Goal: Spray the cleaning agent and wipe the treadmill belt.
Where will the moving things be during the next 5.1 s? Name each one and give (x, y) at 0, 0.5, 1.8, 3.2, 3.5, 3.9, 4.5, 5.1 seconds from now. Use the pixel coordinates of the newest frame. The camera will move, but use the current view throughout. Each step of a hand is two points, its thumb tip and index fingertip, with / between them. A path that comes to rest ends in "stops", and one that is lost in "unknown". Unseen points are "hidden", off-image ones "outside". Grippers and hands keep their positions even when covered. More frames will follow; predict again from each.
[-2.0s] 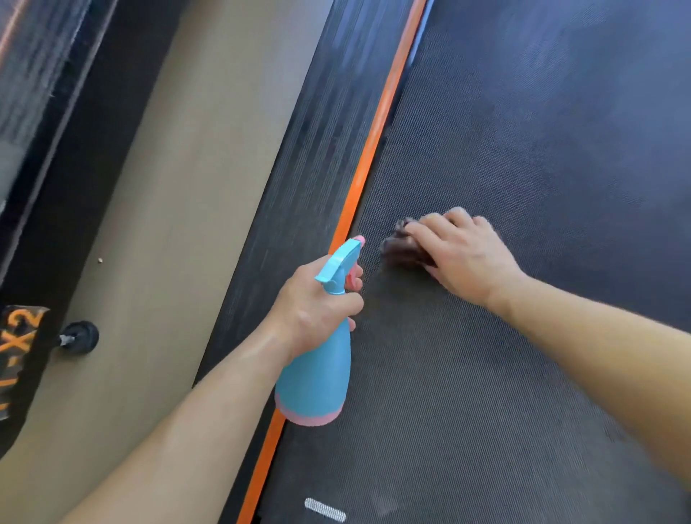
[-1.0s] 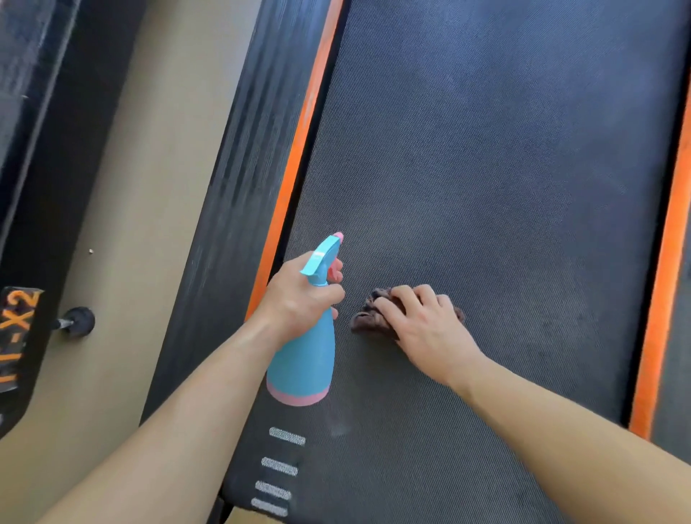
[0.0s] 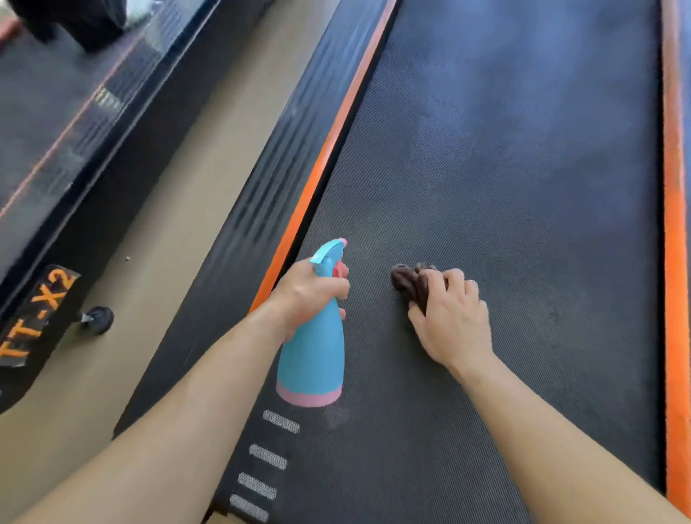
blue and pink spray bottle: (317, 333) (303, 337) (260, 301) (267, 348) (260, 334) (256, 305) (272, 298) (272, 296)
dark brown cloth: (417, 284) (416, 274) (340, 254) (360, 267) (342, 229) (316, 254) (322, 207) (330, 184)
left hand: (350, 291)/(357, 260) (332, 306)/(342, 283) (282, 264)/(298, 242) (284, 308)/(299, 283) (279, 291)/(286, 276) (270, 262)/(274, 238) (288, 255)/(295, 245) (286, 254)/(297, 246)
right hand: (410, 303)/(430, 279) (410, 293)/(432, 268) (343, 274)/(350, 247) (356, 286)/(379, 261) (337, 243)/(354, 221) (317, 270)/(322, 243) (323, 220)/(333, 197) (333, 194)/(338, 172)

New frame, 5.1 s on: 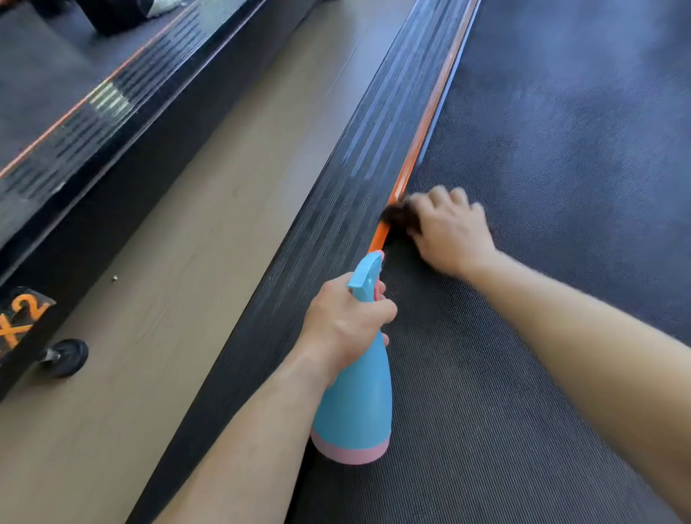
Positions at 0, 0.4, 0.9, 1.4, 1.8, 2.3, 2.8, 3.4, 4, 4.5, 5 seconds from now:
blue and pink spray bottle: (360, 371) (357, 370) (356, 371) (359, 391) (485, 489) outside (559, 492) (527, 449) (533, 450) (579, 474) (664, 456)
dark brown cloth: (407, 217) (405, 217) (401, 226) (405, 259) (601, 447) (679, 503) (667, 422) (680, 364) (663, 336) outside outside
left hand: (389, 313)/(389, 299) (387, 311)/(389, 290) (385, 313)/(392, 289) (411, 338)/(409, 305) (557, 450)/(572, 390) outside/(658, 500) (655, 482)/(642, 457) (584, 417)/(613, 397) (589, 412)/(602, 396) (668, 458)/(642, 412) outside
right hand: (411, 229)/(417, 203) (407, 233)/(412, 202) (404, 242)/(411, 212) (411, 278)/(419, 249) (599, 472)/(627, 428) outside (657, 434)/(688, 398) (680, 383)/outside (665, 356)/(679, 324) outside outside

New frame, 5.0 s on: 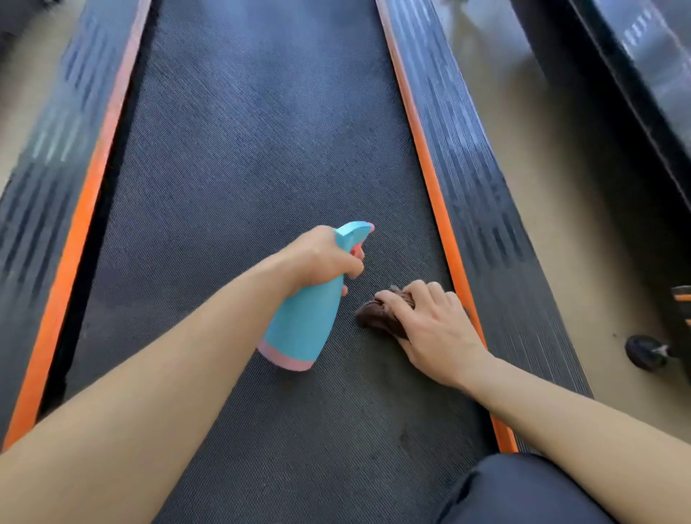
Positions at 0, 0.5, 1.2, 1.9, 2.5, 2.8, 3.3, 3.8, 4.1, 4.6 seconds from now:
blue and pink spray bottle: (309, 305) (295, 301) (309, 273) (311, 278) (316, 288) (316, 297) (306, 326) (326, 340) (306, 325) (315, 329)
dark brown cloth: (385, 313) (377, 230) (375, 191) (380, 166) (374, 200) (374, 281) (387, 314) (394, 311) (391, 259) (394, 315)
left hand: (353, 274)/(356, 268) (340, 262)/(336, 256) (345, 227)/(343, 216) (337, 229)/(337, 221) (350, 240)/(347, 235) (348, 249)/(348, 239) (341, 282)/(350, 256) (369, 297)/(364, 289) (346, 280)/(346, 267) (361, 294)/(363, 281)
right hand: (398, 334)/(386, 292) (383, 244)/(384, 214) (384, 201)/(384, 177) (392, 176)/(392, 163) (381, 214)/(387, 195) (388, 292)/(385, 263) (403, 325)/(393, 295) (413, 326)/(405, 294) (402, 276)/(406, 253) (410, 327)/(408, 296)

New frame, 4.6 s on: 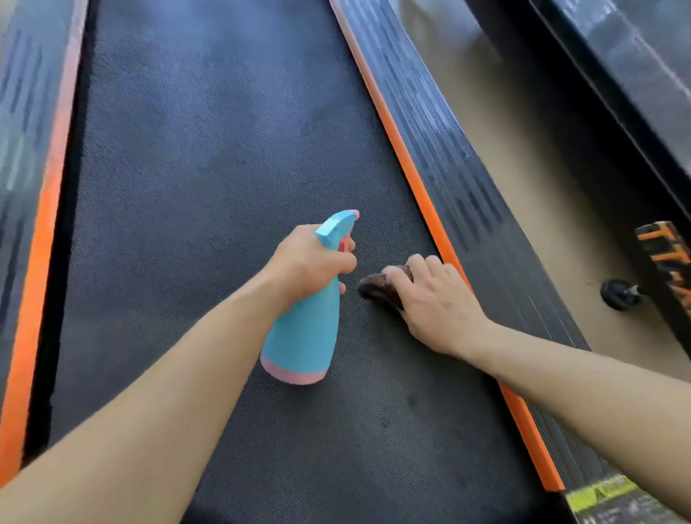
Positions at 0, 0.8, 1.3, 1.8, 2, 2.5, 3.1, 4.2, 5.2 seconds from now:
blue and pink spray bottle: (310, 309) (313, 348) (312, 376) (320, 408) (319, 430) (290, 433) (301, 410) (277, 432) (232, 450)
dark brown cloth: (385, 288) (394, 273) (400, 289) (427, 384) (428, 389) (405, 294) (407, 265) (378, 285) (358, 370)
left hand: (351, 266)/(350, 256) (361, 310)/(360, 290) (357, 340)/(357, 319) (380, 375)/(380, 364) (384, 397)/(387, 389) (355, 394)/(356, 378) (362, 365)/(362, 351) (333, 382)/(331, 364) (281, 392)/(280, 377)
right hand: (402, 298)/(397, 268) (409, 289)/(410, 267) (414, 305)/(416, 283) (440, 405)/(447, 372) (438, 413)/(447, 377) (422, 312)/(422, 287) (425, 284)/(425, 266) (387, 302)/(395, 282) (368, 381)/(373, 353)

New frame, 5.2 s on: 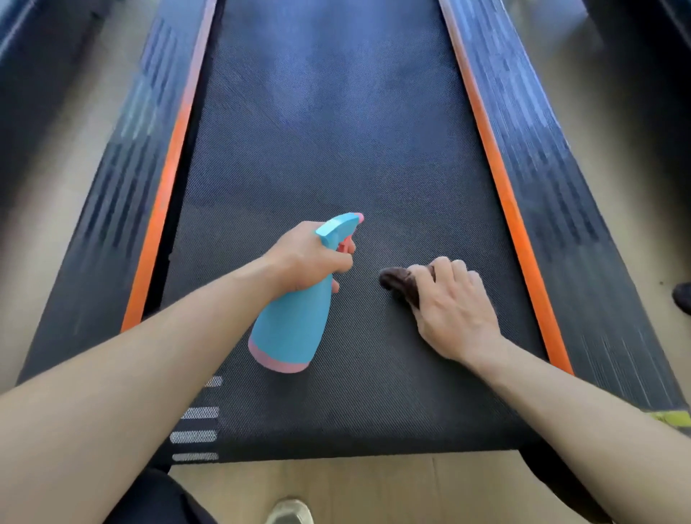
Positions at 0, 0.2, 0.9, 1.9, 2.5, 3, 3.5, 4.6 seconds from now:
blue and pink spray bottle: (300, 303) (298, 305) (298, 328) (273, 322) (269, 324) (259, 327) (257, 367) (193, 344)
dark brown cloth: (405, 284) (396, 207) (384, 251) (355, 221) (346, 246) (340, 251) (390, 314) (313, 303)
left hand: (345, 266)/(344, 261) (344, 263)/(344, 258) (346, 289)/(351, 273) (314, 278)/(319, 270) (311, 284)/(317, 267) (293, 281)/(302, 254) (291, 331)/(308, 312) (224, 301)/(245, 274)
right hand: (412, 295)/(421, 272) (403, 219)/(413, 204) (390, 263)/(400, 245) (358, 233)/(370, 217) (347, 260)/(360, 240) (343, 266)/(356, 247) (392, 333)/(407, 303) (303, 320)/(315, 303)

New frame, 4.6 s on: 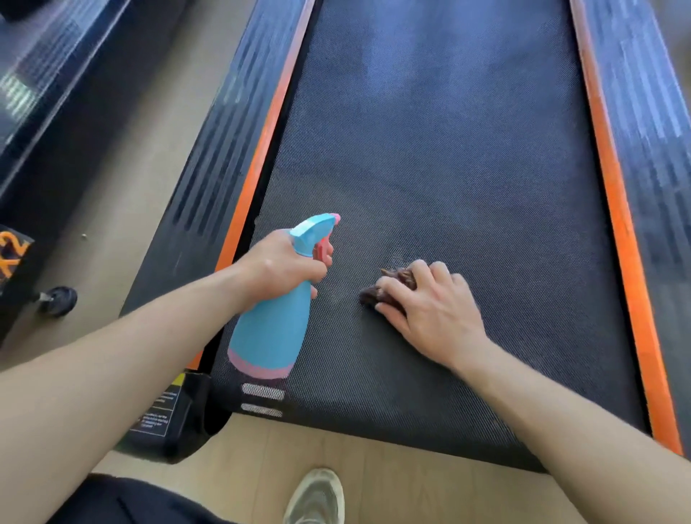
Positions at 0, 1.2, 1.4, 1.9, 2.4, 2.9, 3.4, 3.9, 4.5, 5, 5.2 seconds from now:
blue and pink spray bottle: (278, 307) (277, 303) (273, 308) (272, 308) (259, 330) (241, 372) (219, 371) (201, 363) (194, 358) (214, 351) (229, 344)
dark brown cloth: (391, 290) (369, 268) (368, 236) (356, 226) (344, 223) (353, 300) (316, 202) (297, 208) (288, 264) (297, 243) (311, 266)
left hand: (312, 272)/(332, 249) (311, 267)/(327, 248) (310, 274)/(321, 263) (301, 272)/(315, 255) (287, 293)/(298, 281) (280, 327)/(281, 323) (242, 318)/(254, 298) (219, 310)/(235, 292) (210, 308)/(228, 273) (231, 304)/(247, 278) (247, 297)/(254, 287)
right hand: (380, 304)/(391, 290) (352, 279)/(372, 261) (354, 250)/(373, 235) (348, 241)/(377, 215) (335, 234)/(362, 223) (345, 311)/(372, 290) (306, 212)/(333, 201) (291, 219)/(316, 205) (288, 275)/(309, 256) (294, 254)/(316, 236) (307, 276)/(329, 254)

